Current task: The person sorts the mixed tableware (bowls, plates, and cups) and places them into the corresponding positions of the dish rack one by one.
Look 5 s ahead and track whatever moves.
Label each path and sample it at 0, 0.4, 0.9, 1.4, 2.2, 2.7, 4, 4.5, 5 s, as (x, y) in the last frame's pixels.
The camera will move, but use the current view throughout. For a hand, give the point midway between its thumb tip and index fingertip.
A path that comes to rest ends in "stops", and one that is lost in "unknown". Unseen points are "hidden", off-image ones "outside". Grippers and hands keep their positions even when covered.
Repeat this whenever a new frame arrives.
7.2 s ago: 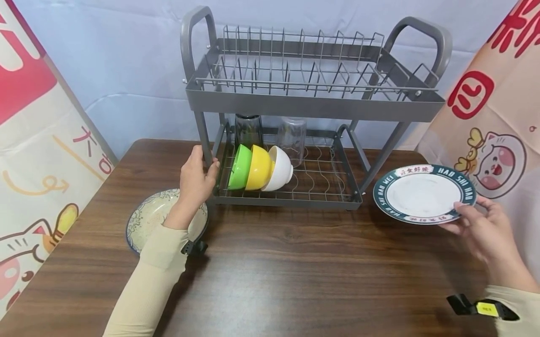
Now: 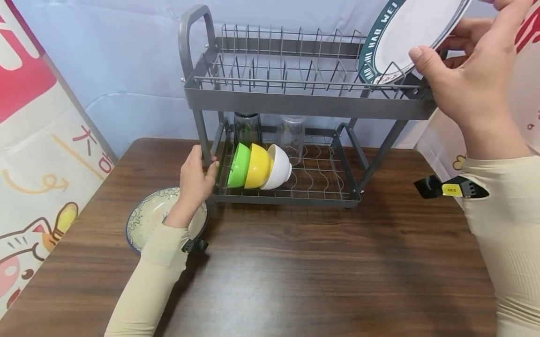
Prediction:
right hand: (456, 21) (450, 25) (451, 42) (461, 79) (424, 127) (403, 147) (382, 161) (379, 165) (375, 167)

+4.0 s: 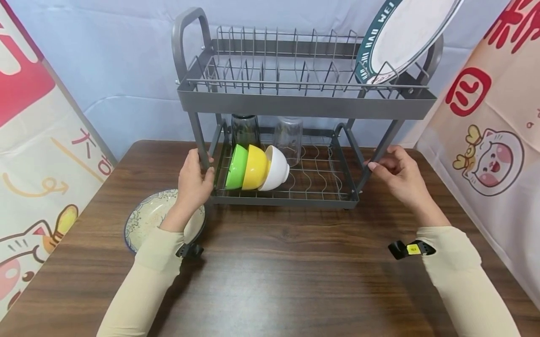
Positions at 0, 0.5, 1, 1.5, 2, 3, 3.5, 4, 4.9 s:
cream dish with blue floral pattern: (165, 222) (165, 222) (165, 222) (165, 222) (165, 222) (165, 222) (165, 222) (165, 222) (152, 211)
left hand: (216, 160) (216, 161) (212, 160) (210, 169) (209, 182) (207, 220) (207, 233) (198, 236) (171, 219)
right hand: (380, 161) (377, 165) (373, 167) stops

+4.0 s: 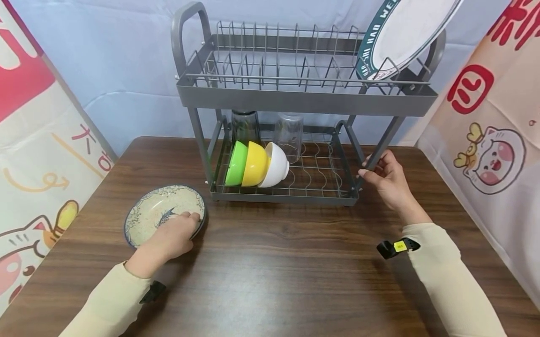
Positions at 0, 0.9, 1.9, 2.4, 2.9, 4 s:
cream dish with blue floral pattern: (165, 218) (152, 208) (153, 206) (155, 204) (154, 188) (123, 146)
left hand: (198, 232) (171, 215) (175, 213) (167, 206) (159, 191) (119, 158)

